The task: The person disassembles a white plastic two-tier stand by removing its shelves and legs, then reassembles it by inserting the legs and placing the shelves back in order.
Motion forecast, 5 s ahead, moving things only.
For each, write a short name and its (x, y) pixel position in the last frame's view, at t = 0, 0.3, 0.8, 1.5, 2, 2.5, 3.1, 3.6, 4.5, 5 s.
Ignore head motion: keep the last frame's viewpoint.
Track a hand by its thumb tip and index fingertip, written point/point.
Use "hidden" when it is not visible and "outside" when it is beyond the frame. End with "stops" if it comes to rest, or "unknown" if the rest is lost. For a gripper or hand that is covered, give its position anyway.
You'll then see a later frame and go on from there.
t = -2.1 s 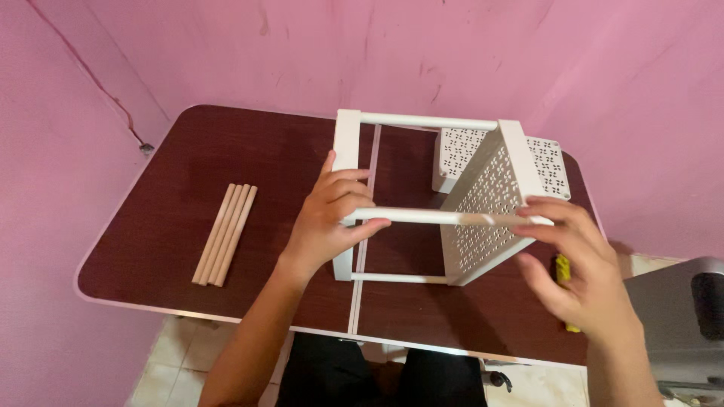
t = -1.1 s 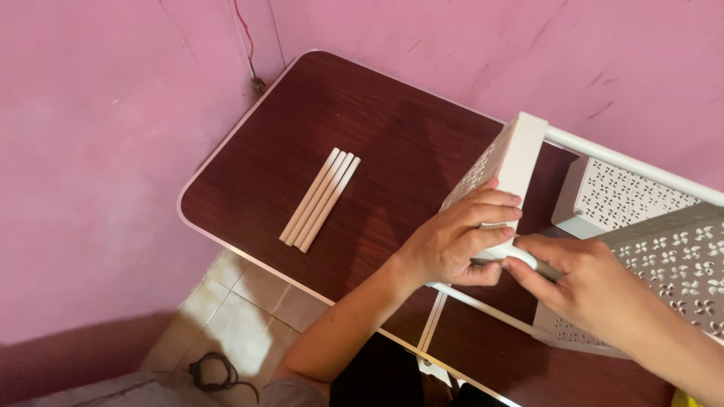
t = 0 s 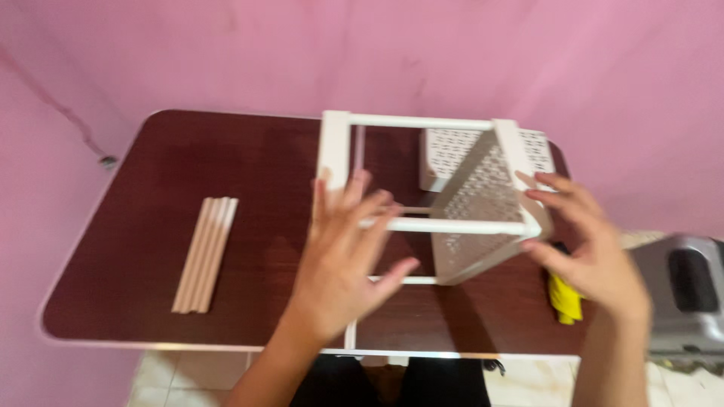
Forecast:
white plastic two-tier stand: (430, 198) (400, 199) (394, 193) (398, 190) (401, 192) (399, 189) (401, 187) stops
white plastic leg rod: (436, 225) (414, 224) (411, 217) (410, 209) (405, 208) (402, 205) (402, 199) (404, 200) (400, 195) (399, 192)
left hand: (417, 264)/(396, 209) (502, 241)/(497, 223) (504, 241)/(491, 223) (501, 248)/(485, 233) (496, 252)/(484, 234) (492, 253)/(476, 238) (487, 249)/(478, 236) (491, 242)/(465, 248) (477, 247)/(462, 227) (480, 248)/(467, 232)
right hand: (511, 244)/(516, 193) (502, 241)/(516, 198) (497, 244)/(513, 204) (489, 248)/(510, 210) (486, 248)/(509, 214) (483, 253)/(507, 218) (479, 249)/(503, 217) (474, 250)/(502, 218) (475, 254)/(496, 219) (474, 250)/(493, 219)

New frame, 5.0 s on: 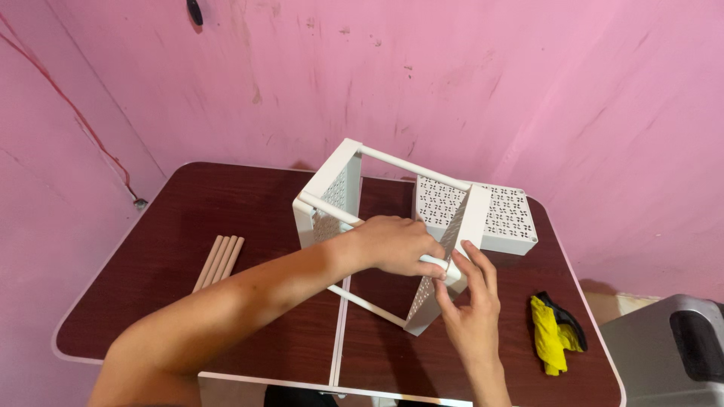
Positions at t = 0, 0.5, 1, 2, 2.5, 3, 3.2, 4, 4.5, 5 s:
white plastic two-tier stand: (390, 232) (397, 240) (432, 238) (432, 238) (432, 238) (432, 238) (432, 238) (393, 252) (399, 260) (398, 270)
white plastic leg rod: (373, 228) (321, 198) (196, 227) (197, 274) (191, 272) (199, 279) (209, 269) stops
white plastic leg rod: (414, 167) (414, 167) (414, 167) (414, 167) (414, 167) (414, 167) (414, 167) (413, 177) (422, 186) (417, 193)
bunch of white plastic leg rods: (218, 263) (218, 263) (218, 263) (218, 263) (170, 263) (210, 277) (231, 257) stops
left hand: (440, 278)/(433, 267) (389, 217)/(383, 208) (227, 213)/(226, 183) (214, 262)/(208, 246) (213, 275)/(213, 258) (210, 272)/(206, 258) (212, 257)/(205, 246) (358, 144)/(358, 141) (360, 161)/(355, 167) (358, 184)/(353, 175)
right hand: (438, 282)/(453, 254) (446, 278)/(462, 248) (344, 325)/(338, 316) (235, 342)/(244, 305) (205, 327)/(223, 285) (211, 332)/(231, 282) (261, 349)/(259, 307) (381, 181)/(383, 158) (364, 174)/(366, 184) (360, 183)/(368, 180)

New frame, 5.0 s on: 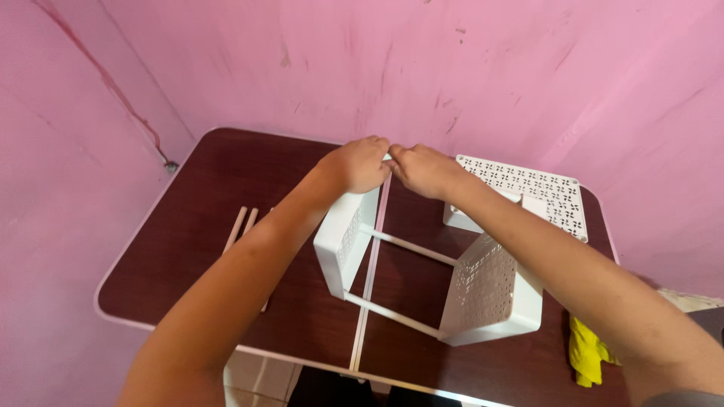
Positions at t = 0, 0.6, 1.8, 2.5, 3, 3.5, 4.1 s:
white plastic two-tier stand: (424, 254) (435, 254) (439, 258) (417, 257) (424, 257) (408, 256) (414, 265)
left hand: (386, 165)/(382, 154) (385, 166)/(383, 151) (387, 172)/(382, 143) (409, 181)/(398, 124) (538, 215)/(532, 207) (531, 219)/(534, 210) (529, 221)/(530, 212)
right hand: (389, 165)/(398, 161) (385, 161)/(393, 157) (397, 165)/(415, 159) (447, 188)/(454, 153) (536, 233)/(561, 200) (532, 242)/(551, 204) (531, 243)/(549, 203)

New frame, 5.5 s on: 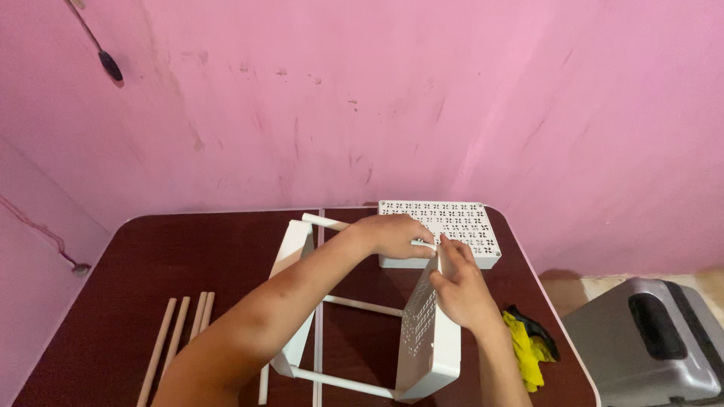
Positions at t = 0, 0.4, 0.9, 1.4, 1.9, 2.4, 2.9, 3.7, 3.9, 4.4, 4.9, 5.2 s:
white plastic two-tier stand: (364, 311) (364, 312) (361, 315) (361, 317) (364, 311) (366, 307) (368, 304) (387, 293) (392, 299) (404, 279) stops
white plastic leg rod: (370, 232) (374, 232) (376, 232) (371, 234) (372, 233) (378, 226) (389, 214) (402, 203) (397, 178) (239, 182) (238, 330) (238, 324)
left hand: (431, 258)/(429, 252) (426, 256)/(417, 248) (427, 259)/(416, 243) (426, 257)/(414, 249) (437, 254)/(413, 256) (436, 256)/(413, 249) (441, 254)/(415, 235) (441, 243)/(424, 224) (437, 215)/(423, 198) (243, 192)/(237, 167) (239, 305)/(233, 297) (239, 303)/(234, 295)
right hand: (436, 274)/(445, 237) (442, 276)/(446, 240) (442, 276)/(443, 242) (439, 276)/(442, 242) (439, 279)/(443, 244) (446, 274)/(450, 240) (451, 270)/(460, 238) (459, 264)/(462, 233) (459, 268)/(462, 235) (456, 250)/(474, 237) (257, 402)/(252, 372) (261, 384)/(267, 345)

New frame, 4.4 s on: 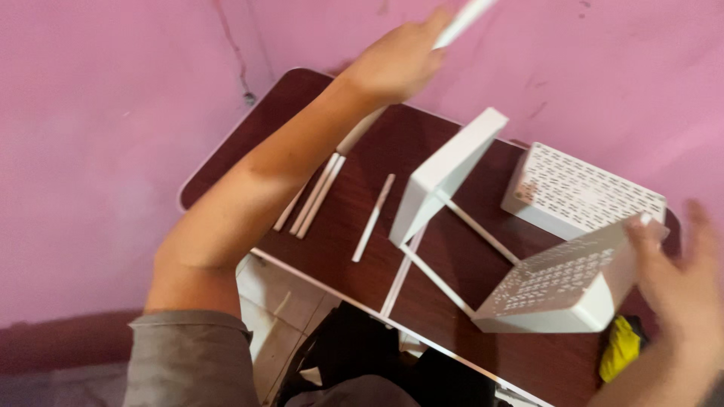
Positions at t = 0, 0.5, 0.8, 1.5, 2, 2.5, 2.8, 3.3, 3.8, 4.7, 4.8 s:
white plastic leg rod: (286, 211) (286, 211) (286, 211) (285, 155) (288, 150) (295, 154) (296, 159) (297, 162) (301, 163) (302, 168) (299, 169)
white plastic leg rod: (436, 47) (345, 200) (347, 195) (328, 186) (324, 172) (325, 175) (324, 176) (323, 176) (325, 174) (322, 176) (319, 175)
bunch of white plastic leg rods: (320, 196) (320, 196) (320, 196) (324, 183) (321, 171) (322, 173) (322, 175) (321, 175) (322, 173) (318, 174) (315, 174)
left hand: (436, 60)/(442, 29) (354, 179)/(352, 171) (354, 178)/(353, 169) (313, 193)/(304, 173) (315, 184)/(307, 166) (311, 188)/(308, 169) (310, 190)/(306, 170) (306, 193)/(305, 169) (308, 192)/(307, 171) (305, 190)/(301, 173) (303, 190)/(298, 173)
right hand: (638, 218)/(663, 217) (357, 256)/(360, 232) (355, 248)/(370, 221) (314, 223)/(330, 198) (309, 217)/(323, 187) (308, 220)/(320, 190) (307, 219)/(320, 190) (298, 225)/(321, 191) (304, 219)/(322, 191) (300, 226)/(317, 187) (299, 232)/(318, 190)

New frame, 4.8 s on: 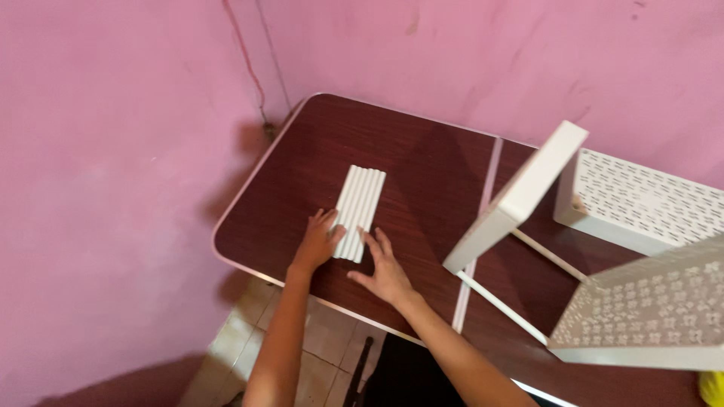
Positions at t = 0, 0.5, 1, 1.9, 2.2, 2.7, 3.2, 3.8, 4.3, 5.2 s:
white plastic two-tier stand: (577, 254) (577, 254) (550, 257) (600, 230) (592, 291) (585, 234) (576, 234) (603, 236) (606, 229) (614, 224)
white plastic leg rod: (364, 215) (378, 222) stops
left hand: (343, 229)/(336, 211) (410, 254)/(409, 226) (460, 278)/(459, 253) (494, 270)/(479, 202) (527, 239)/(507, 184) (537, 171)/(516, 134) (517, 190)/(522, 148) (512, 225)/(521, 203) (515, 226)/(521, 208) (520, 230)/(529, 209)
right hand: (350, 278)/(365, 231) (479, 373)/(480, 348) (570, 374)/(592, 357) (695, 354)/outside (717, 335)/outside outside (709, 223)/outside (521, 221)/(526, 245) (520, 240)/(541, 241) (524, 223)/(541, 248)

